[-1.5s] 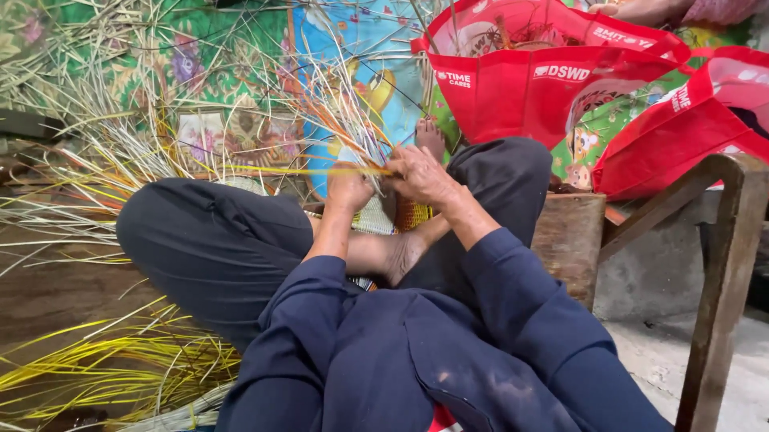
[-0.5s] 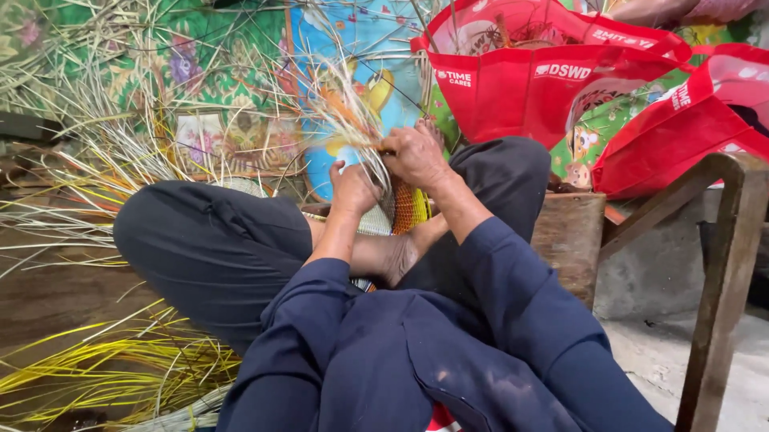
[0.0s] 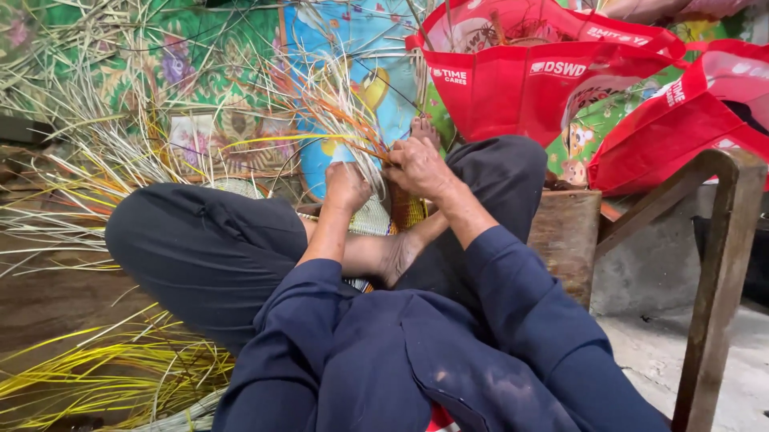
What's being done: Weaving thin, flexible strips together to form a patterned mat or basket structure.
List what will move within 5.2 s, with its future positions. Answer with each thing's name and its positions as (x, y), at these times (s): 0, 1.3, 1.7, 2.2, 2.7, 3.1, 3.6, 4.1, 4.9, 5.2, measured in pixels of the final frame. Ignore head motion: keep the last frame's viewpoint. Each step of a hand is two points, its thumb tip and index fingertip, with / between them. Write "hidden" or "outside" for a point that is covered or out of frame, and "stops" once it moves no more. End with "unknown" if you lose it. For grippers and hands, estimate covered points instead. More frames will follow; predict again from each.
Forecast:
left hand: (367, 175)/(361, 184) (373, 176)/(368, 176) (381, 172)/(375, 177) (374, 174)/(370, 175) (378, 173)/(374, 170) (384, 182)/(370, 177) (383, 175)/(374, 174) (379, 173)/(369, 175) stops
right hand: (386, 171)/(393, 167) (391, 162)/(394, 160) (385, 168)/(396, 166) (388, 183)/(394, 176) (390, 155)/(391, 153) (400, 157)/(398, 158) (402, 171)/(399, 167) (394, 166)/(397, 162) (398, 165)/(399, 164) (405, 149)/(401, 152)

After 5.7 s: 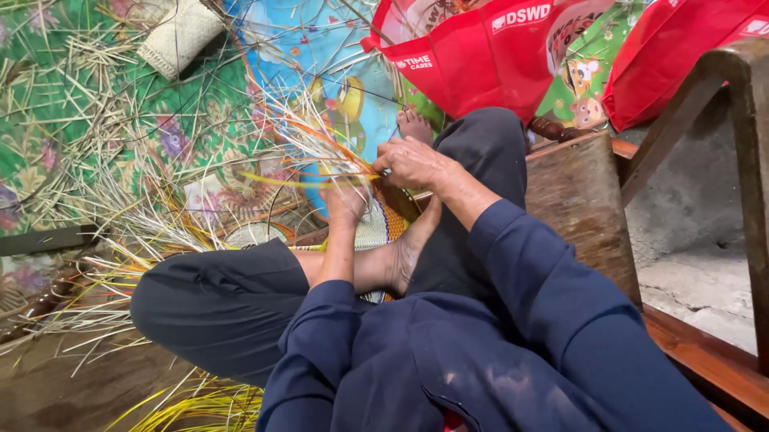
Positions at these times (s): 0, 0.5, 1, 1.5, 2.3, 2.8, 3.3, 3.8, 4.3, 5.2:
partly woven mat with loose white, orange and yellow strips: (382, 214) (383, 214) (384, 216) (382, 216) (382, 216) (381, 214) (381, 215) (379, 212) (361, 219) (363, 219)
left hand: (367, 179)/(357, 184) (363, 184)/(360, 188) (363, 186)/(360, 190) (358, 171)/(363, 183) (364, 182)/(363, 187) (378, 177)/(371, 180) (373, 177)/(366, 184) (369, 174)/(364, 180) (315, 163)/(328, 163) (281, 133)/(295, 128)
right hand: (381, 181)/(379, 177) (380, 163)/(378, 165) (375, 171)/(379, 172) (375, 158)/(377, 161) (378, 166)/(375, 167) (386, 179)/(382, 177) (378, 159)/(370, 152) (366, 171)/(367, 173) (317, 211)/(333, 161) (383, 230)/(390, 223)

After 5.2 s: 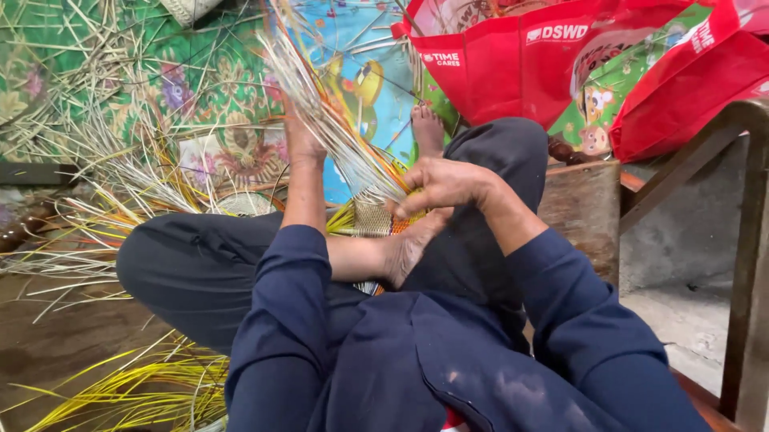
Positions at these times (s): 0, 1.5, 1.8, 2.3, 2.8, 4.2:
partly woven mat with loose white, orange and yellow strips: (375, 204) (390, 202) (389, 200) (380, 202) (374, 193) (375, 189)
left hand: (305, 102)/(319, 99) (165, 24)/(108, 22) (325, 168)/(311, 162) (337, 183)/(325, 175) (430, 211)/(426, 194) (423, 203)/(426, 189)
right hand: (403, 218)/(409, 213) (586, 289)/(606, 296) (595, 189)/(615, 183) (405, 165)/(390, 154) (412, 114)/(393, 105) (382, 138)/(379, 136)

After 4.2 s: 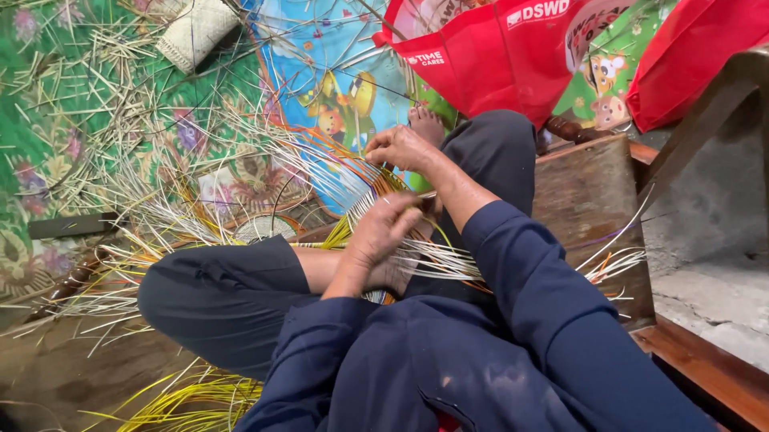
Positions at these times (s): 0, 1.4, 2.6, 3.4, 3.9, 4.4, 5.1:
left hand: (416, 214)/(419, 200) (378, 166)/(369, 175) (376, 149)/(362, 154) (390, 146)/(385, 154) (374, 154)/(359, 162) (399, 113)/(412, 114) (376, 159)/(358, 170)
right hand: (372, 156)/(369, 154) (383, 166)/(379, 171) (373, 165)/(379, 171) (386, 158)/(384, 163) (384, 166)/(379, 170) (377, 160)/(379, 164) (373, 162)/(379, 169)

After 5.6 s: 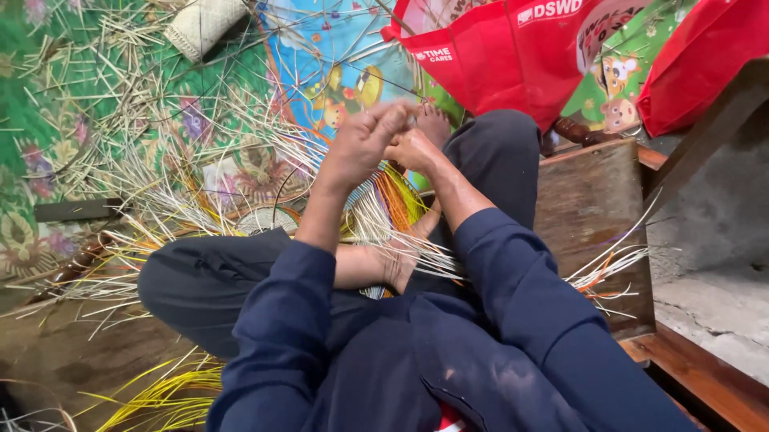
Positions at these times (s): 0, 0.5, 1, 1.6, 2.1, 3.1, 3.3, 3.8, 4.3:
left hand: (396, 117)/(406, 108) (375, 138)/(361, 143) (342, 144)/(345, 144) (366, 167)/(353, 160) (369, 168)/(354, 167) (334, 215)/(346, 206) (330, 218)/(340, 212) (173, 228)/(174, 232) (325, 196)/(322, 192)
right hand: (377, 153)/(391, 141) (375, 156)/(379, 161) (383, 160)/(379, 159) (381, 170)/(382, 167) (380, 168)/(381, 166) (378, 160)/(376, 157) (379, 161)/(378, 160) stops

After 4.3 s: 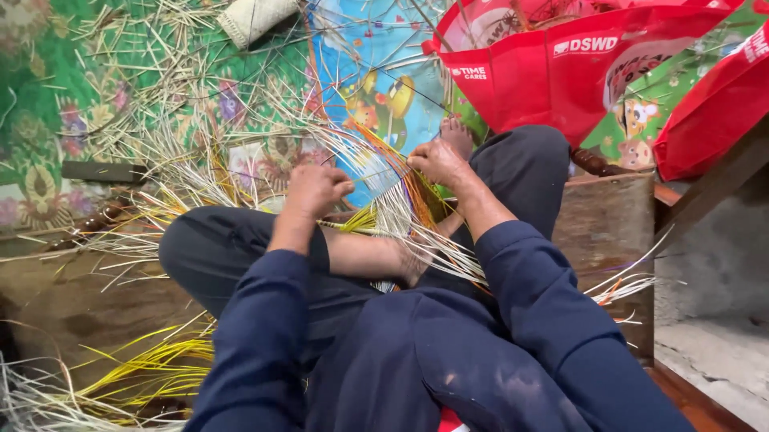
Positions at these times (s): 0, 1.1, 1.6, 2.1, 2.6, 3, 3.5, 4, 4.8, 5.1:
partly woven mat with loose white, orange and yellow strips: (401, 204) (393, 210) (380, 206) (385, 212) stops
left hand: (349, 189)/(345, 185) (173, 216)/(166, 203) (361, 201)/(359, 199) (358, 202)/(363, 196) (360, 205)/(360, 201) (353, 195)/(353, 192) (362, 205)/(357, 201) (353, 193)/(356, 195) (358, 196)/(357, 198) (362, 195)/(359, 198)
right hand: (408, 167)/(409, 167) (431, 190)/(420, 155) (285, 59)/(281, 54) (384, 193)/(373, 190) (365, 188)/(363, 190) (367, 196)/(366, 196) (357, 185)/(361, 184) (371, 198)/(372, 195) (375, 190)/(378, 190) (357, 184)/(368, 179)

